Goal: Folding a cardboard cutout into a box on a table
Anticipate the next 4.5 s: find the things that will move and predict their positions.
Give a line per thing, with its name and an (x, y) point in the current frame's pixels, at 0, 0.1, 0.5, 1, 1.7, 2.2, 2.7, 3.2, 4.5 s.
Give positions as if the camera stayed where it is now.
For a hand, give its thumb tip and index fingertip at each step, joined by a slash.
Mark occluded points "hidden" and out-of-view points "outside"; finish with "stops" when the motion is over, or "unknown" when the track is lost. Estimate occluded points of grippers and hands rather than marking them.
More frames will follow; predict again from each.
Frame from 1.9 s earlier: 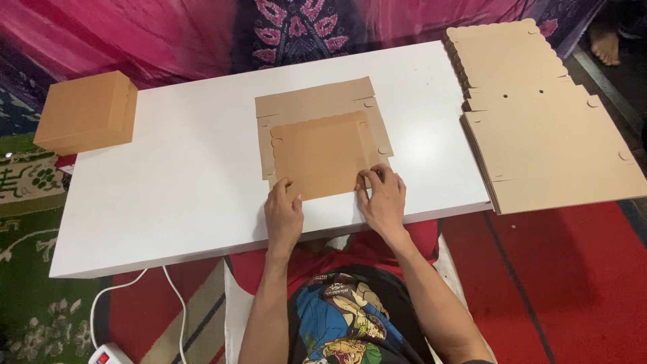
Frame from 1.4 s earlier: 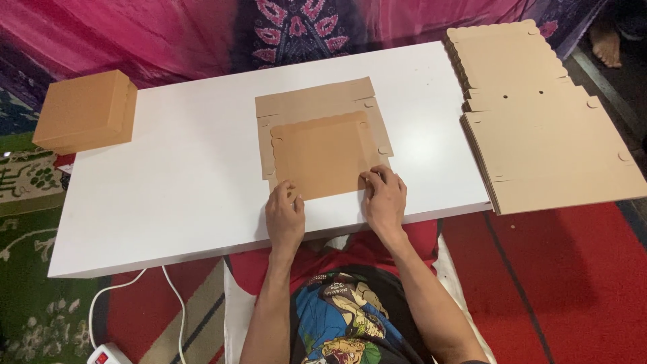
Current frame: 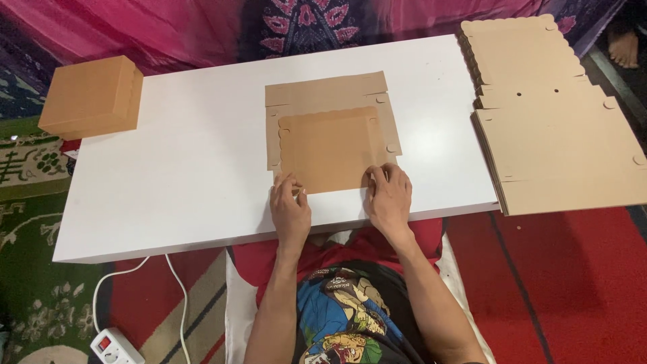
left hand: (303, 193)/(301, 187) (299, 192)/(301, 187) (295, 192)/(298, 187) (328, 189)/(301, 176) (305, 190)/(302, 176) (295, 194)/(303, 180) (299, 190)/(300, 179) (328, 190)/(302, 178) (290, 195)/(289, 180)
right hand: (371, 185)/(369, 175) (375, 185)/(369, 174) (375, 188)/(371, 174) (339, 187)/(370, 172) (354, 182)/(368, 172) (375, 187)/(368, 176) (371, 188)/(369, 177) (338, 186)/(368, 177) (387, 186)/(378, 178)

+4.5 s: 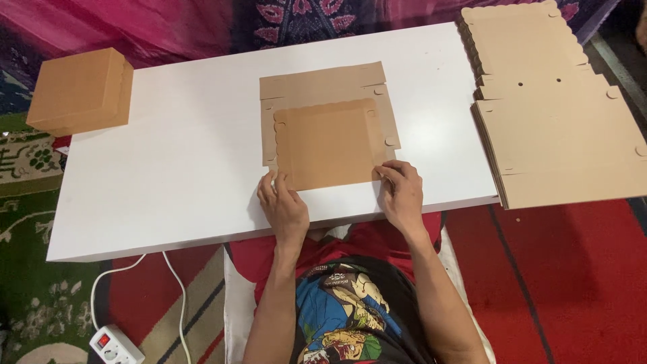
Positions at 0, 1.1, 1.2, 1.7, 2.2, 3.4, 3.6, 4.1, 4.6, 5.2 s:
brown cardboard box cutout: (328, 133) (328, 133) (328, 131) (329, 131) (329, 132) (331, 136) (330, 137) (331, 139) (331, 143) (334, 150)
left hand: (286, 190)/(286, 174) (303, 186)/(280, 171) (302, 188)/(280, 170) (298, 188)/(279, 170) (290, 186)/(279, 172) (285, 188)/(279, 180) (285, 187)/(277, 181) (281, 195)/(276, 181) (277, 194)/(278, 184) (290, 197)/(284, 187)
right hand: (386, 179)/(376, 171) (358, 184)/(381, 163) (359, 182)/(381, 164) (361, 177)/(379, 166) (366, 172)/(386, 157) (376, 172)/(397, 153) (383, 176)/(398, 154) (395, 180)/(400, 156) (397, 177)/(399, 163) (396, 175)/(394, 168)

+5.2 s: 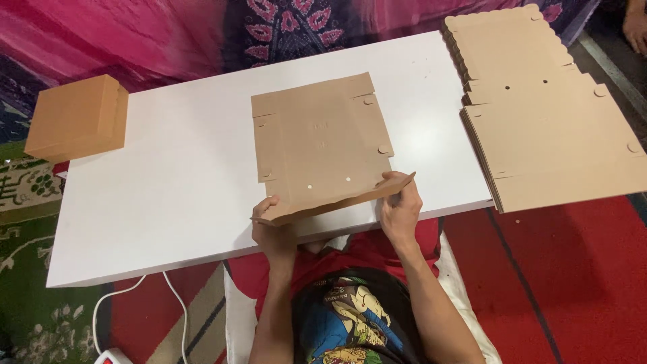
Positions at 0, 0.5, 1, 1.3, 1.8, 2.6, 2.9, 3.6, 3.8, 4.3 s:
brown cardboard box cutout: (325, 162) (326, 171) (328, 180) (328, 180) (326, 178) (326, 171) (320, 161) stops
left hand: (284, 210)/(277, 201) (293, 210)/(276, 195) (289, 207)/(286, 198) (293, 207)/(289, 199) (283, 223)/(273, 213) (301, 293)/(286, 271) (294, 276)/(285, 268) (293, 276)/(288, 270) (293, 273)/(290, 268) (287, 265)/(285, 261)
right hand: (388, 183)/(385, 176) (367, 198)/(382, 174) (382, 190)/(374, 183) (374, 189)/(375, 184) (387, 195)/(387, 189) (382, 275)/(393, 238) (380, 260)/(397, 244) (388, 255)/(389, 249) (386, 252)/(387, 248) (384, 247)/(386, 241)

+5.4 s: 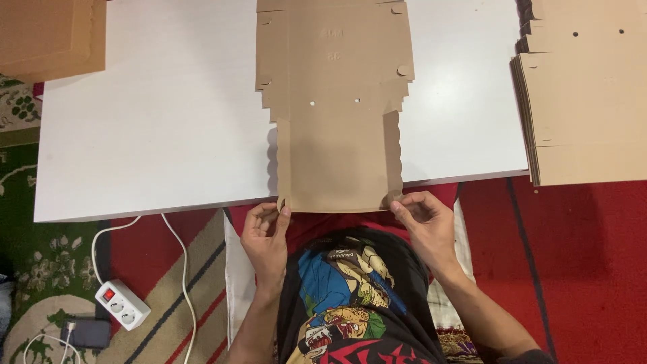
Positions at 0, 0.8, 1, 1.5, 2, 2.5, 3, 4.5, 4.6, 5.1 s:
brown cardboard box cutout: (335, 102) (321, 107) stops
left hand: (290, 207)/(278, 208) (350, 231)/(348, 215) (344, 231)/(345, 216) (341, 224)/(337, 218) (340, 223)/(338, 221) (342, 225)/(341, 223) (343, 225)/(344, 223) (349, 226)/(348, 226) (349, 227)/(349, 225) (348, 224)/(342, 216)
right hand: (392, 203)/(399, 203) (352, 218)/(357, 220) (341, 220)/(349, 224) (344, 220)/(356, 214) (341, 218)/(356, 214) (341, 218)/(357, 216) (343, 220)/(362, 218) (351, 221)/(357, 212) (349, 220)/(356, 212) (355, 221)/(360, 213)

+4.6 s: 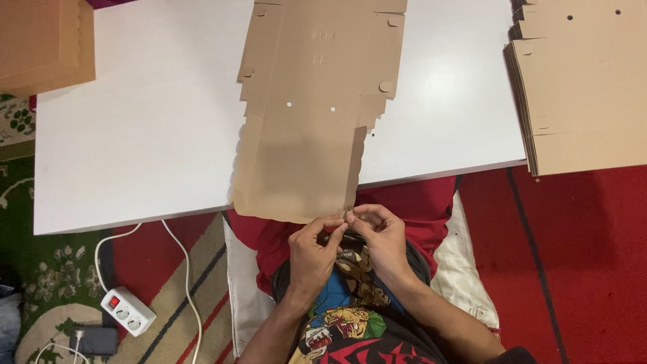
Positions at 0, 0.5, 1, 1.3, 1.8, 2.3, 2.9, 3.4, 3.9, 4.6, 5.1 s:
brown cardboard box cutout: (311, 106) (312, 107) (321, 109) (327, 108) (328, 105) (330, 99) (330, 99) (332, 99) (332, 99) (327, 96) (327, 95)
left hand: (345, 225)/(345, 222) (344, 221)/(338, 214) (359, 217)/(362, 215) (374, 212)/(371, 215) (382, 206)/(377, 210) (385, 202)/(383, 205) (386, 199)/(383, 203) (388, 196)/(388, 201) (386, 196)/(385, 201) (384, 195)/(383, 191) (384, 196)/(381, 190)
right hand: (346, 217)/(353, 209) (352, 218)/(357, 210) (369, 218)/(373, 209) (379, 213)/(383, 205) (385, 209)/(389, 200) (386, 207)/(389, 197) (388, 205)/(390, 196) (389, 204)/(393, 193) stops

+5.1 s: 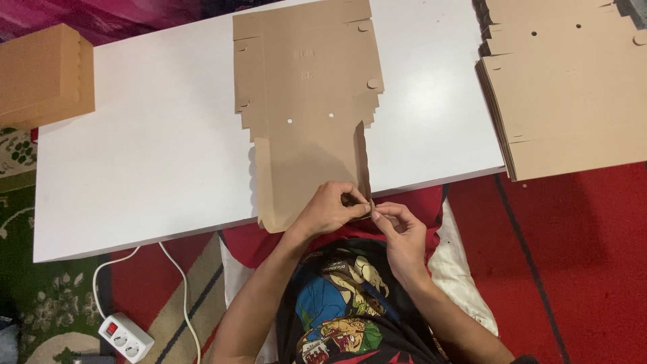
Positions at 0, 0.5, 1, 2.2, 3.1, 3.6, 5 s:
left hand: (369, 208)/(367, 203) (370, 210)/(367, 203) (370, 213)/(369, 203) (369, 207)/(366, 201) (368, 204)/(367, 198) (368, 207)/(368, 200) (303, 203)/(295, 202)

